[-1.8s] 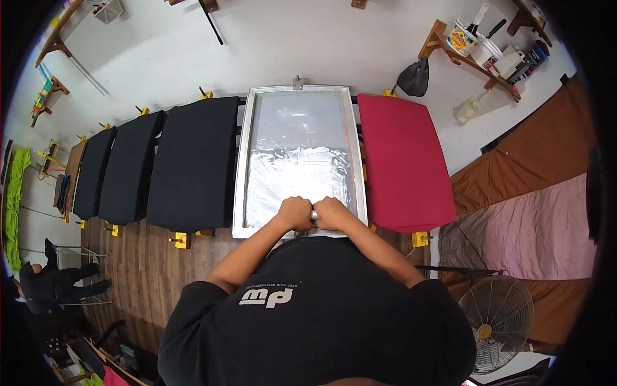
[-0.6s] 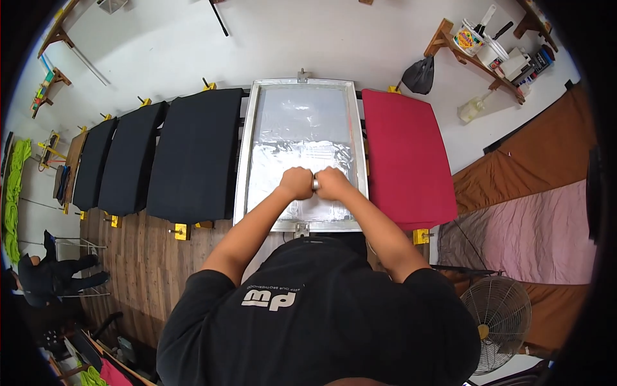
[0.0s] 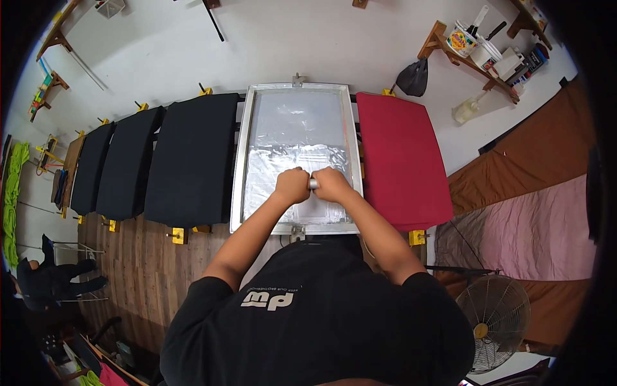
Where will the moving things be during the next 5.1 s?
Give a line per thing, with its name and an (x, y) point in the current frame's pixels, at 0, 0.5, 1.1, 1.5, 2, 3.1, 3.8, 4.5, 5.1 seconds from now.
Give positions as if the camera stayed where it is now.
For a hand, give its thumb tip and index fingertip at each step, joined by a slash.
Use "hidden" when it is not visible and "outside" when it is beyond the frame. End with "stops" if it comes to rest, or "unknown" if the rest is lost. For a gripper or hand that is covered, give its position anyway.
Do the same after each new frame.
small aluminum-handled squeegee: (313, 184) (312, 203) (311, 214) (312, 189) (312, 191) (310, 210) (312, 197) (311, 207) (312, 180)
left hand: (305, 189)/(302, 186) (305, 209)/(300, 206) (306, 219)/(302, 214) (306, 190)/(305, 187) (307, 197)/(302, 193) (305, 209)/(305, 205) (306, 201)/(302, 197) (304, 205)/(304, 203) (305, 184)/(302, 181)
right hand: (319, 189)/(319, 185) (319, 210)/(319, 205) (317, 219)/(317, 213) (317, 193)/(315, 187) (319, 197)/(318, 191) (317, 210)/(315, 203) (319, 203)/(317, 197) (318, 207)/(316, 201) (316, 184)/(316, 179)

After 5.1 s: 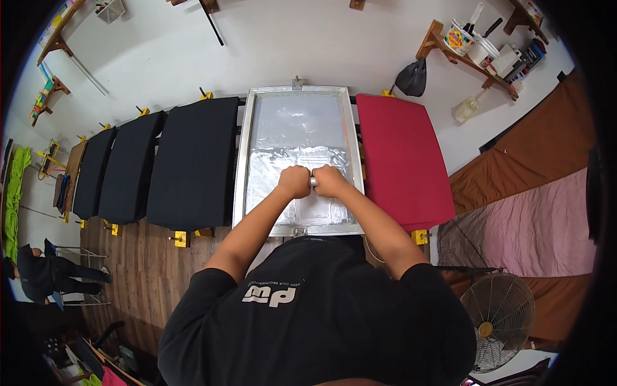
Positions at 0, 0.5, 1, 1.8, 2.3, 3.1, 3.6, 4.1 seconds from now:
small aluminum-handled squeegee: (313, 181) (316, 206) (316, 217) (314, 217) (313, 206) (313, 200) (313, 192) (314, 206)
left hand: (306, 186)/(304, 183) (308, 212)/(304, 209) (309, 219)/(306, 216) (306, 220)/(305, 216) (306, 204)/(307, 202) (307, 205)/(303, 202) (306, 197)/(305, 194) (307, 211)/(303, 209)
right hand: (318, 186)/(318, 181) (321, 214)/(321, 207) (321, 220)/(321, 213) (321, 221)/(320, 215) (321, 205)/(319, 200) (320, 206)/(320, 202) (320, 197)/(319, 192) (321, 211)/(320, 205)

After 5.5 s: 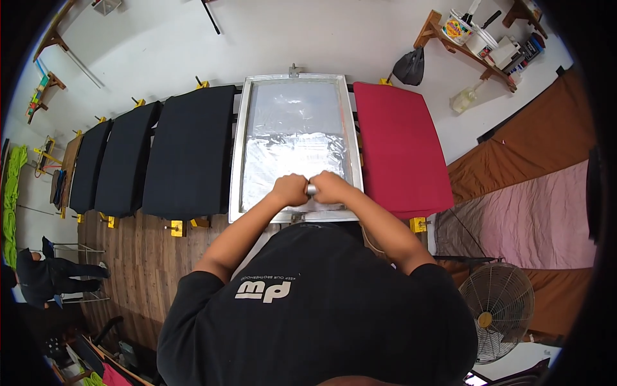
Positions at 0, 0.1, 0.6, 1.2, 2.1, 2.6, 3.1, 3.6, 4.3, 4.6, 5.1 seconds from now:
small aluminum-handled squeegee: (310, 190) (310, 174) (311, 202) (313, 205) (312, 192) (312, 206) (311, 178) (311, 195) (311, 182) (312, 177) (312, 185)
left hand: (303, 196)/(300, 195) (303, 178)/(302, 175) (304, 208)/(301, 204) (305, 208)/(302, 205) (303, 198)/(300, 196) (303, 207)/(302, 204) (301, 184)/(299, 181) (302, 201)/(299, 198) (304, 190)/(300, 186) (305, 184)/(300, 180) (306, 194)/(300, 189)
right hand: (319, 197)/(317, 190) (316, 179)/(315, 173) (318, 208)/(317, 200) (320, 207)/(320, 203) (319, 198)/(319, 193) (319, 209)/(318, 204) (319, 184)/(318, 180) (318, 201)/(319, 195) (319, 190)/(317, 185) (318, 184)/(317, 179) (317, 194)/(317, 188)

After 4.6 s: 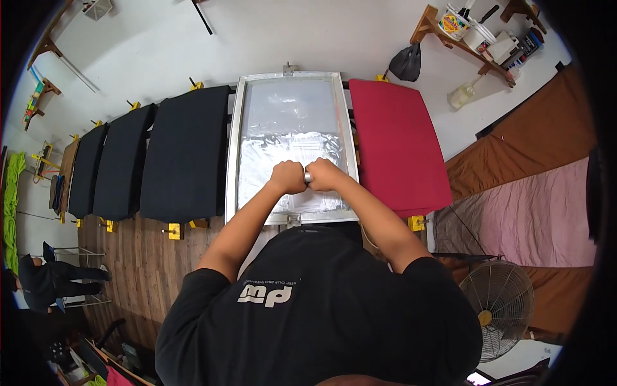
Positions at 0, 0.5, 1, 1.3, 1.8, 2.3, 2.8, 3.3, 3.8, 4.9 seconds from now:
small aluminum-handled squeegee: (308, 178) (308, 185) (307, 203) (306, 171) (308, 203) (306, 180) (305, 181) (305, 206) (306, 190) (309, 204)
left hand: (300, 184)/(296, 180) (301, 194)/(296, 190) (299, 207)/(297, 202) (298, 177)/(296, 174) (300, 208)/(297, 204) (297, 186)/(298, 182) (300, 187)/(296, 184) (298, 210)/(296, 205) (300, 191)/(300, 188) (300, 208)/(297, 205)
right hand: (313, 184)/(313, 179) (313, 195)/(313, 188) (313, 208)/(312, 200) (310, 177)/(310, 172) (313, 209)/(314, 202) (310, 186)/(310, 180) (312, 188)/(311, 181) (311, 210)/(312, 203) (311, 192)/(309, 186) (313, 209)/(313, 201)

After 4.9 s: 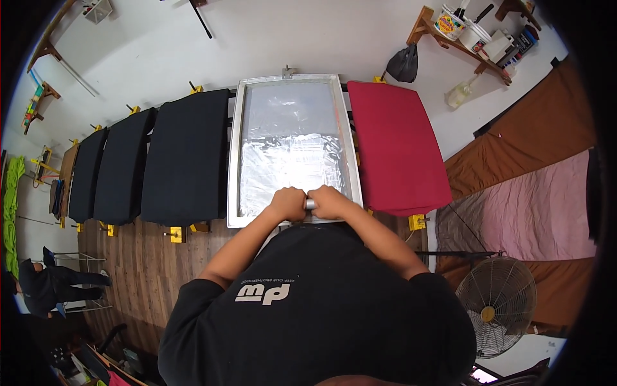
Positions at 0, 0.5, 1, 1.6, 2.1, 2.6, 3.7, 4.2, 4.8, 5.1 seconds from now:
small aluminum-handled squeegee: (310, 205) (306, 178) (309, 198) (309, 198) (307, 200) (307, 180) (309, 207) (307, 193) (307, 178) (310, 205)
left hand: (302, 210)/(299, 206) (298, 185)/(296, 181) (300, 204)/(298, 200) (301, 205)/(299, 201) (300, 204)/(298, 200) (300, 185)/(301, 179) (301, 210)/(300, 205) (301, 194)/(302, 191) (301, 181)/(298, 179) (302, 208)/(301, 204)
right hand: (315, 210)/(314, 202) (313, 184)/(313, 179) (314, 205)/(313, 197) (317, 204)/(313, 196) (313, 205)/(312, 197) (313, 187)/(310, 179) (314, 210)/(312, 200) (315, 194)/(313, 187) (313, 182)/(310, 173) (317, 208)/(314, 199)

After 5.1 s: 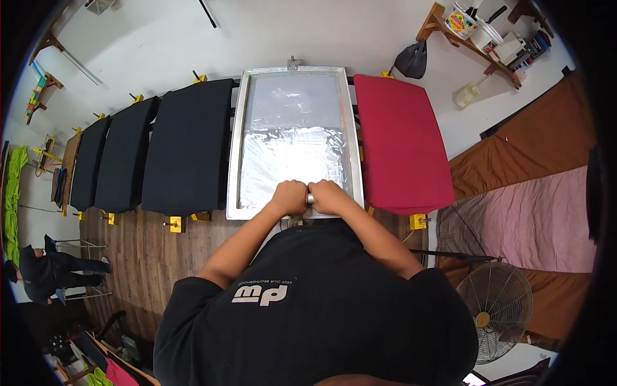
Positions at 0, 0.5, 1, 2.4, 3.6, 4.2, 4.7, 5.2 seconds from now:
small aluminum-handled squeegee: (310, 199) (307, 178) (307, 176) (309, 193) (307, 217) (309, 212) stops
left hand: (302, 202)/(302, 198) (299, 180)/(301, 177) (298, 184)/(298, 181) (301, 198)/(299, 194) (303, 223)/(302, 210) (296, 213)/(283, 188) (225, 194)/(224, 199) (236, 194)/(235, 204)
right hand: (317, 202)/(314, 193) (314, 180)/(312, 172) (314, 184)/(312, 175) (316, 198)/(313, 188) (312, 223)/(311, 209) (340, 213)/(345, 195) (359, 197)/(361, 199) (370, 194)/(366, 202)

